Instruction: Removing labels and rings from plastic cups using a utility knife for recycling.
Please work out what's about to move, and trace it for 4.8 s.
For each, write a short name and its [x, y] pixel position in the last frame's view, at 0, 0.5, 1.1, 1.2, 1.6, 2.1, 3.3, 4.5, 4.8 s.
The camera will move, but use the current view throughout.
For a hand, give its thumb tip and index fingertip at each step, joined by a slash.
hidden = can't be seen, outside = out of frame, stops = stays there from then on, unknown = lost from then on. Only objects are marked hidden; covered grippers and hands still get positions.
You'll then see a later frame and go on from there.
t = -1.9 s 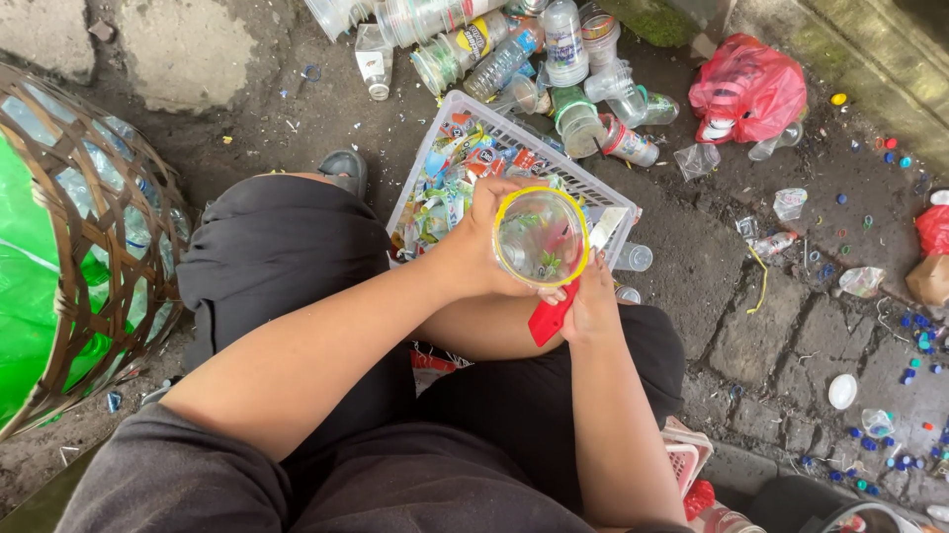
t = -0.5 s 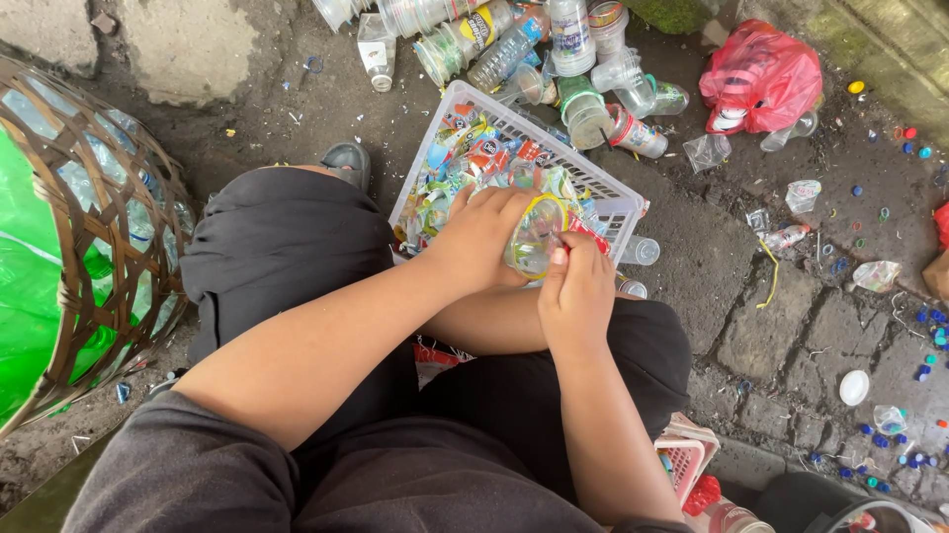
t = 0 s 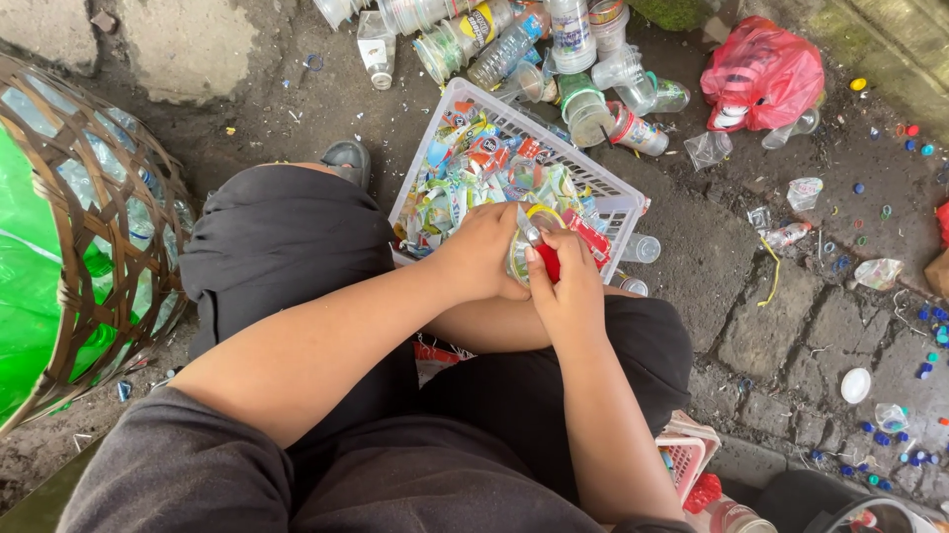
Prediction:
clear plastic tea cup with yellow rim: [526, 243] [524, 241] [527, 243] [526, 244] [526, 241] [519, 250] [492, 298] [474, 299] [467, 302]
red utility knife: [543, 253] [544, 257] [550, 261] [548, 263] [543, 261] [540, 256] [535, 262] [535, 268] [552, 279]
left hand: [527, 294]/[522, 216] [528, 290]/[522, 213] [526, 294]/[520, 214] [526, 294]/[520, 214] [531, 297]/[520, 223] [531, 300]/[516, 220] [527, 327]/[516, 270] [516, 317]/[508, 292] [493, 293]/[505, 309]
right hand: [527, 254]/[542, 244] [525, 255]/[539, 244] [531, 259]/[547, 249] [531, 259]/[547, 249] [526, 259]/[541, 247] [522, 260]/[536, 245] [521, 258]/[532, 248] [519, 267]/[527, 252] [525, 282]/[529, 270]

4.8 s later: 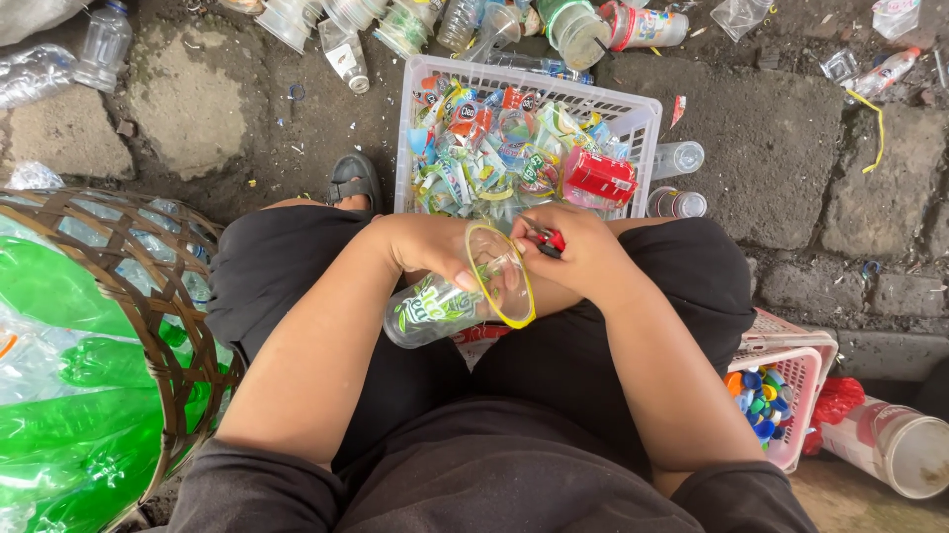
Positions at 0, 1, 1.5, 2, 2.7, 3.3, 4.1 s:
clear plastic tea cup with yellow rim: [457, 296] [471, 291] [498, 272] [517, 244] [518, 214] [509, 202] [512, 223]
red utility knife: [550, 240] [531, 240] [526, 232] [567, 203] [566, 202] [541, 213] [558, 213]
left hand: [469, 284]/[508, 287] [495, 329]/[497, 267] [506, 318]/[494, 257] [511, 289]/[511, 206] [517, 257]/[503, 178] [518, 250]/[501, 160] [490, 268]/[507, 177]
right hand: [523, 252]/[522, 239] [515, 248]/[523, 236] [519, 238]/[525, 219] [548, 198]/[550, 188] [554, 195]/[550, 169] [533, 220]/[541, 184] [559, 212]/[546, 190]

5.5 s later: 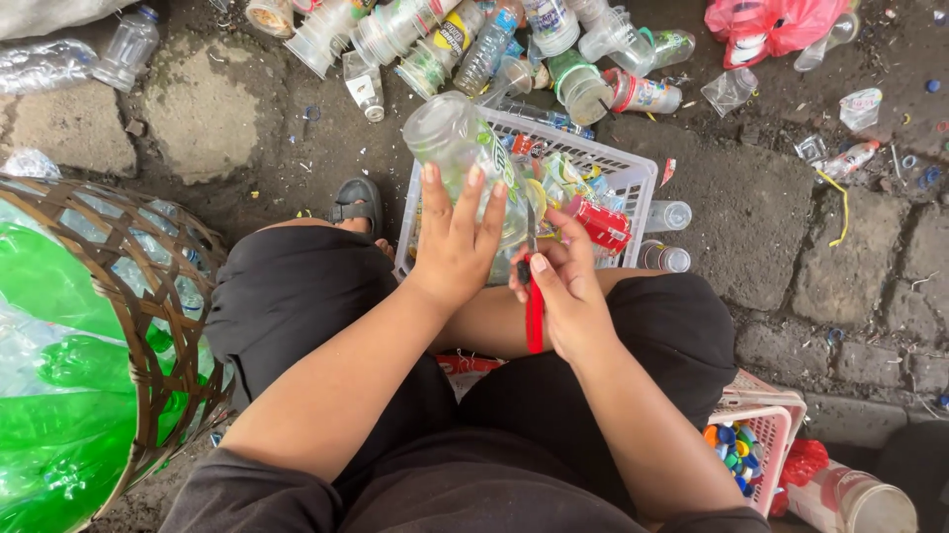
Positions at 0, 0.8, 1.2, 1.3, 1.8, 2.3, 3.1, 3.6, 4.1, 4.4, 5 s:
clear plastic tea cup with yellow rim: [472, 160] [461, 149] [485, 253] [485, 254] [480, 266] [477, 274] [485, 261] [481, 255] [484, 259] [486, 261] [491, 240]
red utility knife: [532, 289] [542, 286] [534, 248] [535, 246] [529, 243] [529, 249] [561, 263] [542, 252] [529, 249] [527, 254] [540, 275]
left hand: [465, 207]/[507, 177] [504, 207]/[514, 204] [466, 233]/[493, 229] [463, 234]/[487, 232] [468, 244]/[486, 236] [483, 250]/[487, 241] [486, 221]/[486, 218] [490, 220]/[488, 221] [488, 215]/[492, 213] [490, 211]/[493, 212] [485, 200]/[491, 199]
right hand: [538, 260]/[550, 213] [563, 241]/[531, 224] [509, 248]/[514, 235] [505, 250]/[511, 235] [508, 253]/[519, 251] [513, 259]/[526, 255] [540, 237]/[532, 227] [510, 246]/[514, 238] [507, 241]/[516, 246] [509, 240]/[516, 245] [522, 235]/[518, 224]

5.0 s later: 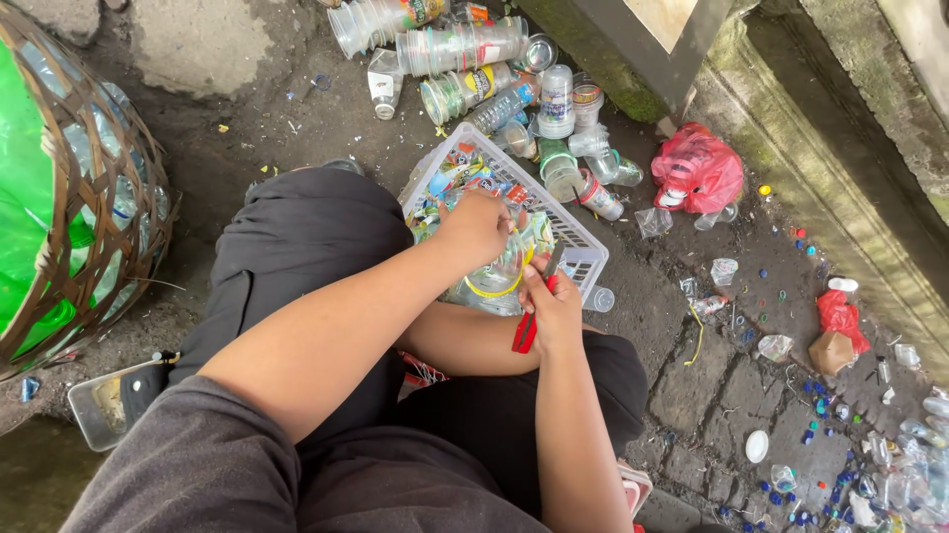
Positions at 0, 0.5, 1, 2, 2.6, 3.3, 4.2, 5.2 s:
clear plastic tea cup with yellow rim: [497, 264] [494, 268] [493, 260] [496, 258] [498, 252] [492, 265] [453, 292] [453, 294]
red utility knife: [534, 308] [534, 294] [534, 305] [542, 295] [527, 301] [524, 299] [500, 306] [547, 312]
left hand: [505, 227]/[506, 229] [497, 227]/[494, 229] [495, 219]/[495, 219] [495, 216]/[485, 221] [496, 214]/[493, 217] [496, 224]/[492, 228] [469, 256]/[457, 249] [479, 252]/[463, 253]
right hand: [531, 268]/[528, 258] [518, 270]/[522, 279] [516, 271]/[523, 261] [532, 268]/[531, 264] [517, 272]/[515, 272] [511, 281]/[517, 291] [488, 301]/[502, 307] [557, 272]/[548, 283]

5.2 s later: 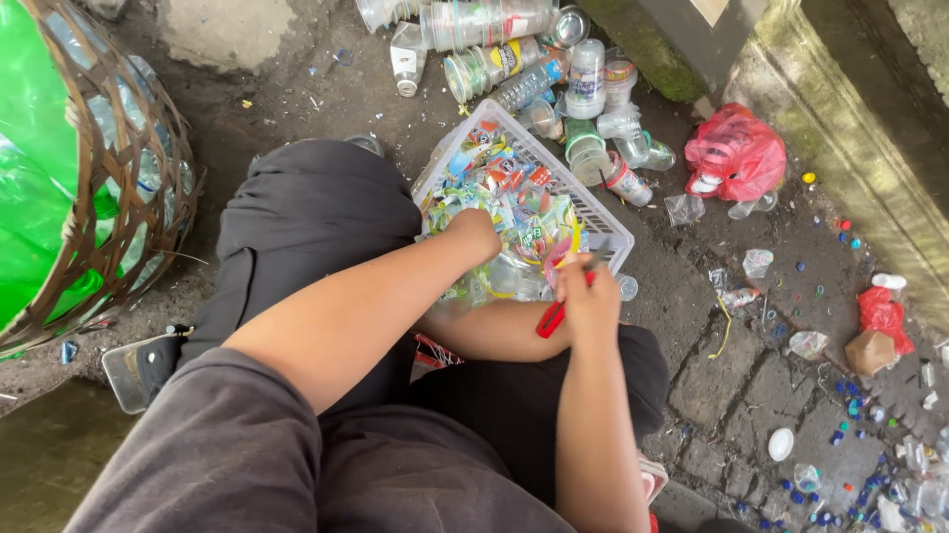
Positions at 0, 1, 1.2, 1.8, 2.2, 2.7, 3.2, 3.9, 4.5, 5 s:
clear plastic tea cup with yellow rim: [467, 281] [538, 249] [535, 258] [530, 276] [538, 273] [538, 252] [527, 258] [551, 248] [537, 226] [534, 228]
red utility knife: [564, 303] [564, 294] [565, 294] [568, 296] [566, 297] [555, 304] [555, 300] [562, 313] [561, 289] [534, 283]
left hand: [494, 239]/[478, 239] [529, 221]/[545, 207] [527, 226]/[529, 219] [511, 235]/[508, 230] [538, 245]/[526, 246] [538, 292]/[561, 213] [500, 278]/[570, 220] [519, 279]/[589, 198] [550, 262]/[553, 230] [525, 229]/[515, 244]
right hand: [575, 263]/[566, 273] [560, 252]/[559, 258] [560, 255]/[561, 263] [555, 271]/[559, 255] [560, 266]/[562, 252] [550, 266]/[567, 253] [536, 272]/[551, 258] [570, 268]/[577, 249] [547, 271]/[570, 248] [518, 268]/[545, 236]

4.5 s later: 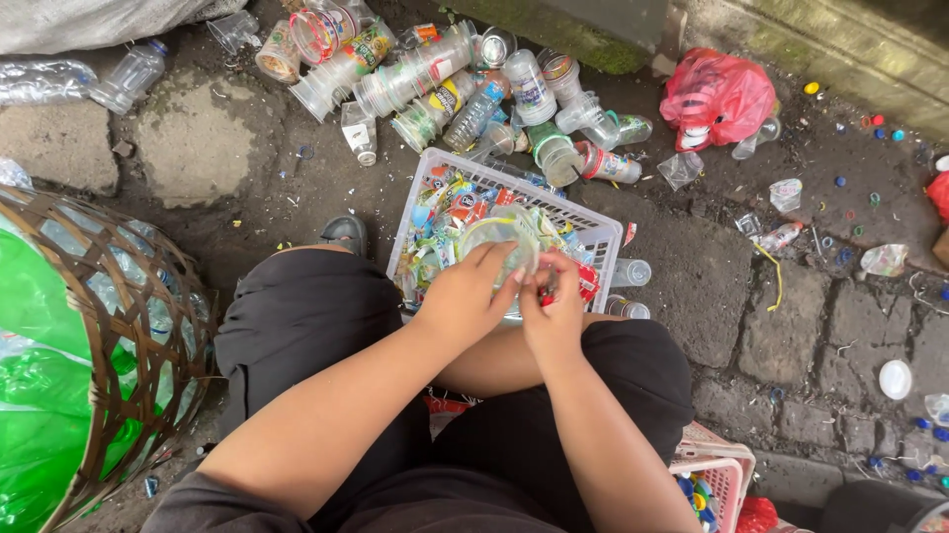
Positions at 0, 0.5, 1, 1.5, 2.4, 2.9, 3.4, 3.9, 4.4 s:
clear plastic tea cup with yellow rim: [498, 246] [498, 247] [502, 265] [513, 268] [509, 236] [574, 203] [564, 217] [555, 226] [552, 225]
red utility knife: [546, 296] [512, 300] [518, 280] [500, 270] [495, 307] [461, 235] [420, 246] [405, 252] [402, 249]
left hand: [514, 278]/[512, 245] [490, 251]/[489, 266] [476, 278]/[496, 237] [495, 290]/[491, 279] [487, 263]/[487, 269] [445, 264]/[438, 255] [403, 265]/[398, 249] [414, 279]/[397, 266] [418, 279]/[402, 279]
right hand: [527, 283]/[541, 254] [493, 290]/[507, 253] [523, 270]/[530, 237] [506, 274]/[520, 246] [531, 277]/[528, 247] [600, 242]/[599, 233] [609, 241]/[599, 234] [602, 243]/[591, 239] [596, 246]/[583, 241]

